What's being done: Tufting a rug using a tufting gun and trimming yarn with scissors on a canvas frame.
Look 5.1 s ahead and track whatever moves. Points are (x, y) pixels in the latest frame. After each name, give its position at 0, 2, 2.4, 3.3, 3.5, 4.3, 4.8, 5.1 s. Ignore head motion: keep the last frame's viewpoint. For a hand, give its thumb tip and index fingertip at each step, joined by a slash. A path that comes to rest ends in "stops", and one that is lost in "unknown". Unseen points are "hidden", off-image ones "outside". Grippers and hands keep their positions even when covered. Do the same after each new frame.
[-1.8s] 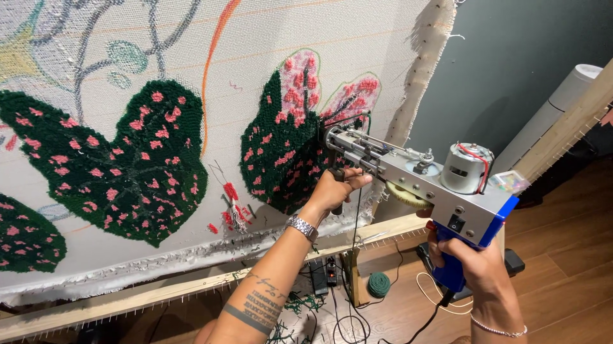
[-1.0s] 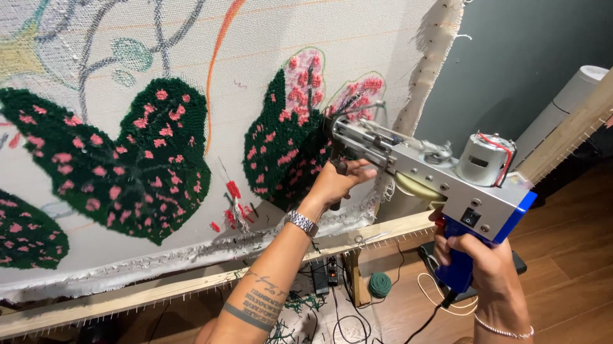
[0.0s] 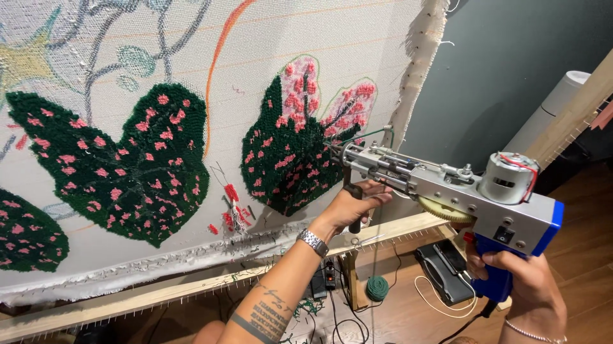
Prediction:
silver and blue tufting gun: (476, 204) (299, 129) (314, 127) (398, 140) (411, 140) (458, 164) (473, 175) (471, 175)
green yarn strand: (369, 134) (460, 61) (162, 118) (279, 99) (292, 94) (351, 109) (355, 122) (354, 125)
left hand: (384, 199)/(388, 191) (214, 176)/(229, 171) (225, 177)/(239, 170) (307, 166)/(315, 158) (319, 168)/(327, 160) (340, 174)/(342, 166) (287, 128)/(302, 125) (286, 129)/(295, 125)
right hand: (491, 258)/(474, 237) outside (415, 123)/(411, 107) (422, 179)/(405, 174) (432, 182)/(406, 174) (480, 210)/(456, 198) (495, 220)/(472, 209) (492, 221)/(473, 212)

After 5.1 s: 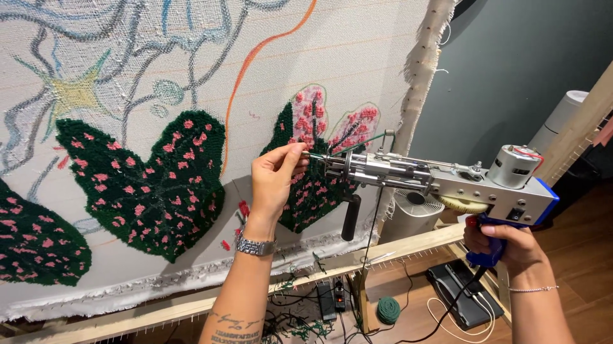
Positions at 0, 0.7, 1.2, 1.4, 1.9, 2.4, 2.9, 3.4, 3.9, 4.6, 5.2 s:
silver and blue tufting gun: (467, 189) (474, 195) (477, 197) (478, 193) (456, 190) (464, 191) (468, 195) (470, 193) (459, 191) (461, 196) (455, 190)
green yarn strand: (356, 144) (361, 151) (364, 151) (370, 142) (353, 146) (353, 146) (358, 146) (371, 143) (368, 143) (369, 139) (365, 137)
left hand: (296, 148)/(304, 144) (301, 147)/(303, 142) (313, 164)/(319, 161) (337, 194)/(345, 176) (376, 208)/(382, 196) (373, 212)/(387, 214) (375, 219)/(381, 226) (388, 207)/(391, 213) (380, 198)/(380, 201) (377, 196)/(377, 201) (373, 193)/(373, 198)
right hand: (489, 231)/(472, 224) (497, 236)/(479, 229) (500, 239)/(478, 224) (501, 238)/(475, 225) (484, 235)/(461, 227) (493, 236)/(471, 229) (499, 239)/(477, 230) (500, 242)/(484, 227) (475, 239)/(468, 235) (475, 242)/(468, 238) (468, 235)/(463, 231)

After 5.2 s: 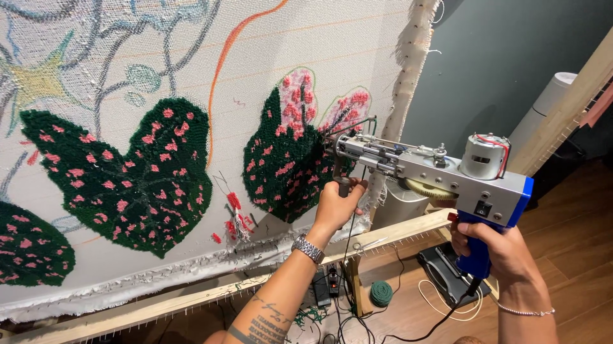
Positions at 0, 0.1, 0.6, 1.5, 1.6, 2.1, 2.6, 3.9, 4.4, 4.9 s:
silver and blue tufting gun: (448, 179) (447, 178) (435, 177) (426, 174) (427, 174) (436, 179) (464, 179) (444, 178) (445, 181) (436, 178)
green yarn strand: (353, 125) (354, 124) (348, 120) (346, 115) (347, 114) (351, 115) (361, 110) (351, 124) (353, 125) (351, 120)
left hand: (364, 183)/(364, 189) (363, 183)/(364, 189) (351, 178)/(356, 180) (344, 170)/(348, 168) (345, 169)/(349, 166) (352, 173)/(356, 165) (369, 172)/(382, 170) (364, 191)/(367, 194) (365, 191)/(368, 192) (366, 182)/(364, 190)
right hand: (461, 226)/(456, 221) (460, 226)/(453, 221) (445, 224)/(435, 207) (434, 222)/(428, 212) (434, 222)/(428, 211) (447, 227)/(435, 210) (474, 230)/(466, 214) (457, 229)/(450, 222) (458, 231)/(451, 222) (449, 227)/(438, 208)

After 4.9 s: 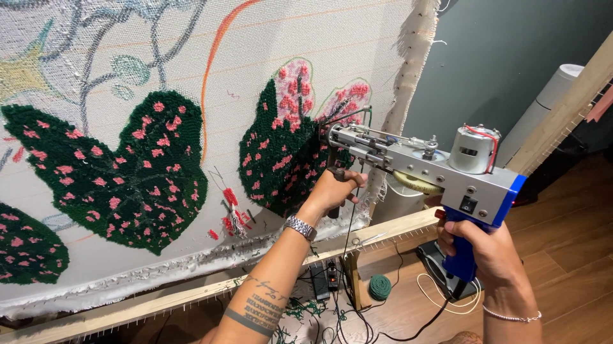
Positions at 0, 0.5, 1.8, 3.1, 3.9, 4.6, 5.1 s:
silver and blue tufting gun: (437, 174) (418, 179) (433, 172) (477, 171) (486, 173) (490, 186) (483, 187)
green yarn strand: (349, 114) (339, 111) (348, 102) (366, 98) (369, 110) (369, 121) (370, 125)
left hand: (364, 178)/(362, 186) (356, 168)/(355, 174) (357, 164)/(354, 151) (378, 173)/(385, 173) (343, 150)/(357, 158) (308, 122)/(321, 126) (336, 171)/(349, 163)
right hand: (450, 225)/(439, 205) (429, 228)/(422, 211) (443, 220)/(436, 201) (496, 233)/(483, 212) (500, 232)/(494, 214) (511, 240)/(492, 219) (507, 241)/(478, 211)

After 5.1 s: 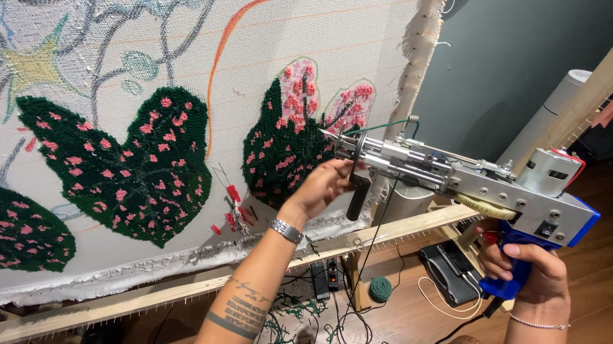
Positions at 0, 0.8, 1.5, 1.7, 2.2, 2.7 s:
silver and blue tufting gun: (492, 192) (474, 190) (481, 186) (469, 181) (459, 178) (452, 174)
green yarn strand: (379, 126) (364, 123) (371, 120) (366, 118) (362, 118) (358, 115)
left hand: (344, 172)/(357, 164) (374, 192)/(386, 187) (379, 197)/(381, 200) (380, 184)/(385, 185) (381, 181)/(379, 186) (380, 180)/(376, 183)
right hand: (515, 247)/(486, 216) (498, 243)/(466, 224) (501, 243)/(488, 221) (486, 237)/(476, 217) (474, 229)/(465, 211) (465, 226)/(457, 213)

